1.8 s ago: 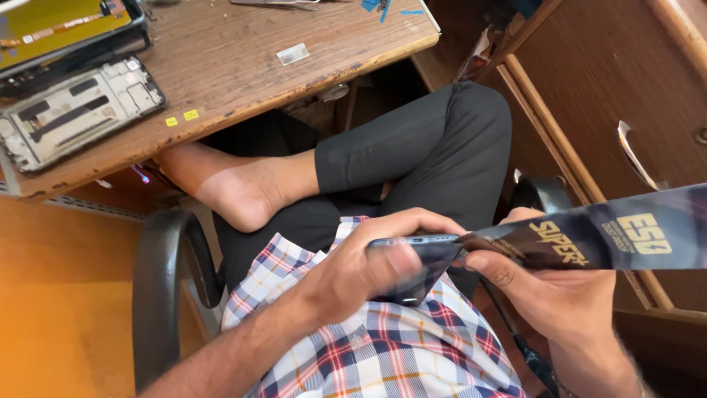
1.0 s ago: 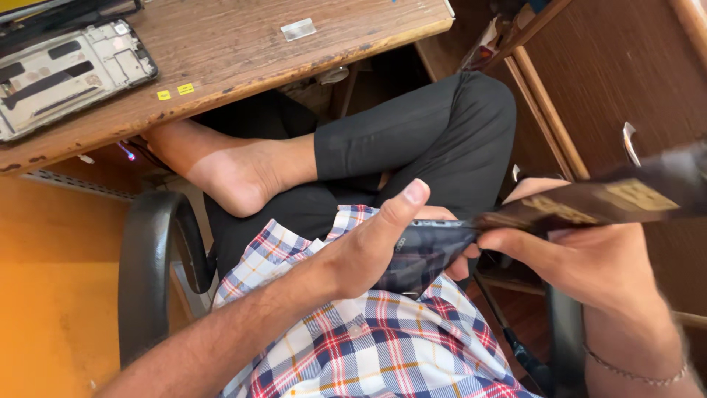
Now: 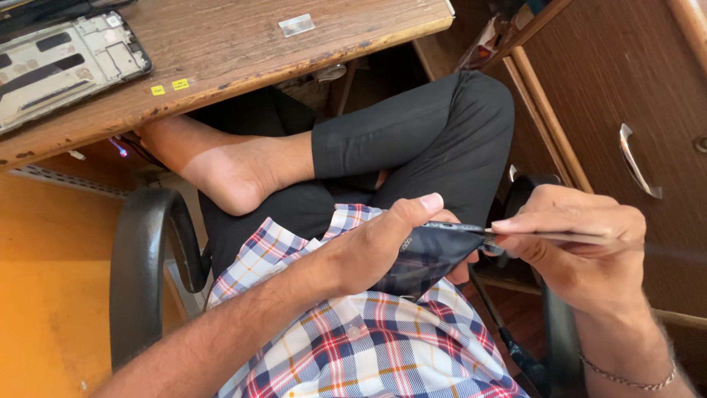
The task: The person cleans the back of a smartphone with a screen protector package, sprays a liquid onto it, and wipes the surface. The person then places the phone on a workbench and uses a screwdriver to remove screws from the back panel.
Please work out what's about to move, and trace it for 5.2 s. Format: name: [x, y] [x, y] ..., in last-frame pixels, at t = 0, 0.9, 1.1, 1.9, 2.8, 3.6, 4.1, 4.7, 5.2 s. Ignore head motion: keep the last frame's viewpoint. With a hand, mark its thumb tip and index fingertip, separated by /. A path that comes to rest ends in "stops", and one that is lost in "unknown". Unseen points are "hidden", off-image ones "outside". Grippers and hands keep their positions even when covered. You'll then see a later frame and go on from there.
dark blue Oppo smartphone: [429, 258] [426, 244] [433, 245] [423, 290] [418, 299] [403, 303] [409, 306] [402, 317] [398, 317]
black and gold Varni screen protector sheet: [552, 235] [537, 214] [607, 131] [562, 261] [556, 235] [536, 231] [548, 255] [545, 260] [530, 269]
left hand: [432, 196]/[466, 259] [433, 185]/[465, 245] [447, 182]/[473, 250] [425, 233]/[452, 295] [421, 258]/[433, 322] [409, 259]/[419, 324] [412, 265]/[424, 328] [408, 274]/[418, 337] [402, 277]/[408, 340]
right hand: [505, 242]/[505, 224] [484, 227]/[481, 206] [511, 225]/[513, 201] [480, 275]/[484, 269] [472, 270]/[481, 257] [460, 270]/[473, 251] [472, 273]/[481, 261] [461, 290]/[474, 287] [448, 283]/[472, 294]

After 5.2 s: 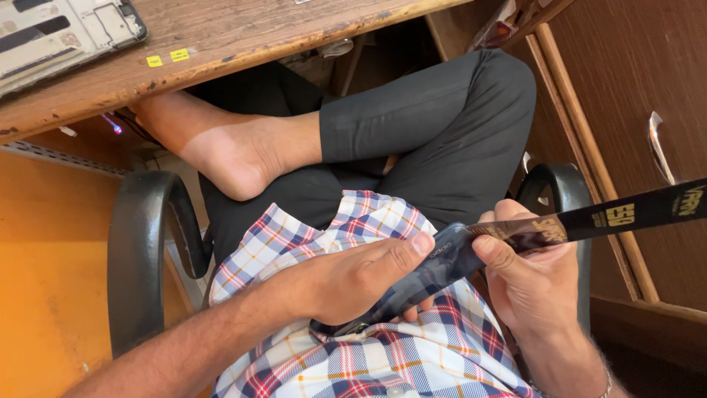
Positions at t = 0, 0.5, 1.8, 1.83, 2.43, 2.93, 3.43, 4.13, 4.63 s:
dark blue Oppo smartphone: [414, 282] [415, 289] hidden hidden hidden hidden [187, 56] [113, 97] [84, 116]
black and gold Varni screen protector sheet: [591, 221] [589, 227] [182, 48] [161, 45] outside outside outside outside outside
clear spray bottle: hidden hidden hidden hidden hidden hidden [423, 23] [301, 119] [285, 144]
left hand: [422, 231]/[423, 310] [421, 239]/[422, 316] [110, 32]/[220, 4] [91, 22]/outside outside outside [63, 1]/outside [38, 37]/[98, 3] [22, 52]/[84, 24]
right hand: [478, 241]/[507, 254] [474, 249]/[506, 266] [214, 178]/[161, 51] [200, 172]/[148, 36] unknown

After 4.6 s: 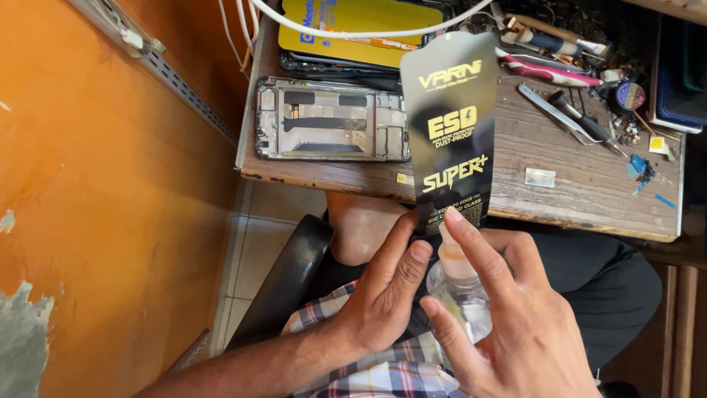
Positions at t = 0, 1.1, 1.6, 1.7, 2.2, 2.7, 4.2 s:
dark blue Oppo smartphone: [423, 298] [446, 304] [461, 283] [459, 285] [468, 356] outside outside
black and gold Varni screen protector sheet: [451, 135] [454, 158] [457, 191] [458, 189] [531, 200] [671, 313] [657, 334]
clear spray bottle: [460, 293] [584, 306] outside hidden hidden hidden hidden
left hand: [421, 244]/[442, 209] [424, 249]/[438, 216] [450, 246]/[488, 205] [441, 249]/[481, 208] [464, 275]/[513, 276] [539, 363]/outside [531, 343]/[566, 393]
right hand: [430, 308]/[458, 216] [582, 283]/[705, 210] unknown

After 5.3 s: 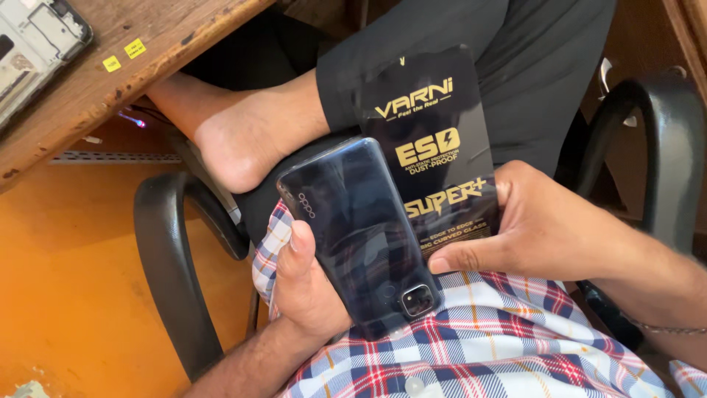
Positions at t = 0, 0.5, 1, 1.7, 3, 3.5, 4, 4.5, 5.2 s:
dark blue Oppo smartphone: [360, 238] [356, 244] [333, 248] [388, 297] [437, 331] [428, 318] [432, 317] [427, 317] [428, 311]
black and gold Varni screen protector sheet: [433, 164] [456, 170] [560, 237] [448, 320] [498, 265] [620, 280] [657, 302] [646, 314] [652, 330]
left hand: [297, 224]/[371, 173] [296, 226]/[377, 164] [280, 308]/[371, 170] [381, 378]/[394, 281] [409, 347]/[418, 324] [426, 335]/[432, 325] [416, 335]/[426, 318] [403, 341]/[418, 314] [398, 340]/[407, 312]
right hand: [433, 270]/[420, 243] [433, 273]/[428, 238] [448, 293]/[451, 265] [493, 298]/[479, 276] [513, 328]/[501, 307] [517, 340]/[514, 325] [541, 341]/[529, 325] [519, 334]/[518, 320] [500, 340]/[512, 334]

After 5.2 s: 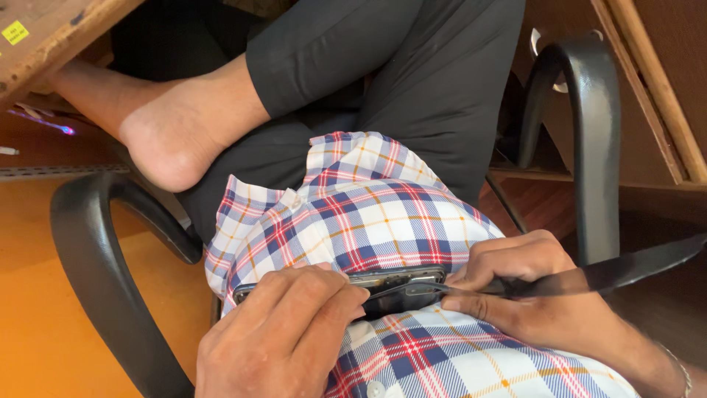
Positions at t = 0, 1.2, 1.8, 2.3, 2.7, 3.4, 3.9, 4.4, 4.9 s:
dark blue Oppo smartphone: [370, 287] [377, 284] [362, 288] [362, 302] [355, 308] [354, 312] [365, 310] [363, 281] [354, 281]
black and gold Varni screen protector sheet: [585, 279] [560, 290] [499, 269] [541, 219] [515, 343] [500, 351] [520, 352] [526, 197] [522, 198]
left hand: [342, 321]/[348, 291] [340, 318]/[356, 290] [306, 326]/[331, 301] [315, 353]/[343, 314] [329, 368]/[340, 330] [326, 370]/[347, 332] [322, 367]/[349, 329] [330, 321]/[338, 287] [326, 307]/[329, 279]
right hand: [450, 309]/[461, 302] [434, 289]/[439, 275] [432, 297]/[431, 276] [488, 259]/[467, 264] [485, 340]/[469, 309] [495, 329]/[453, 295] [467, 330]/[451, 298] [445, 286]/[443, 264] [453, 291]/[455, 268]

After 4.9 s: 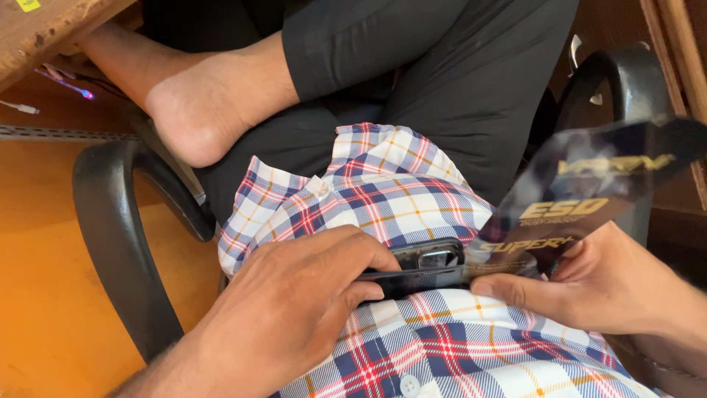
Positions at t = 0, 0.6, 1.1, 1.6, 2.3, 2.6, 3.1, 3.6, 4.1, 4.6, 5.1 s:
dark blue Oppo smartphone: [407, 271] [404, 271] [386, 251] [373, 238] [378, 227] [375, 223] [378, 226] [398, 231] [403, 249] [414, 260] [423, 275]
black and gold Varni screen protector sheet: [569, 205] [583, 227] [592, 148] outside outside outside outside outside outside [665, 273] outside
left hand: [376, 294]/[383, 266] [371, 292]/[378, 270] [361, 264]/[359, 237] [349, 223]/[318, 192] [422, 205]/[357, 147] [423, 206]/[362, 142] [429, 204]/[349, 156] [441, 208]/[374, 180] [439, 218]/[385, 216] [438, 234]/[398, 240] [443, 246]/[413, 253]
right hand: [488, 290]/[491, 269] [464, 288]/[470, 250] [478, 251]/[479, 208] [430, 145]/[408, 140] [398, 156]/[382, 145] [407, 149]/[395, 146] [421, 164]/[394, 149] [458, 177]/[444, 146] [472, 206]/[467, 155] [477, 256]/[460, 208] [480, 254]/[474, 223]

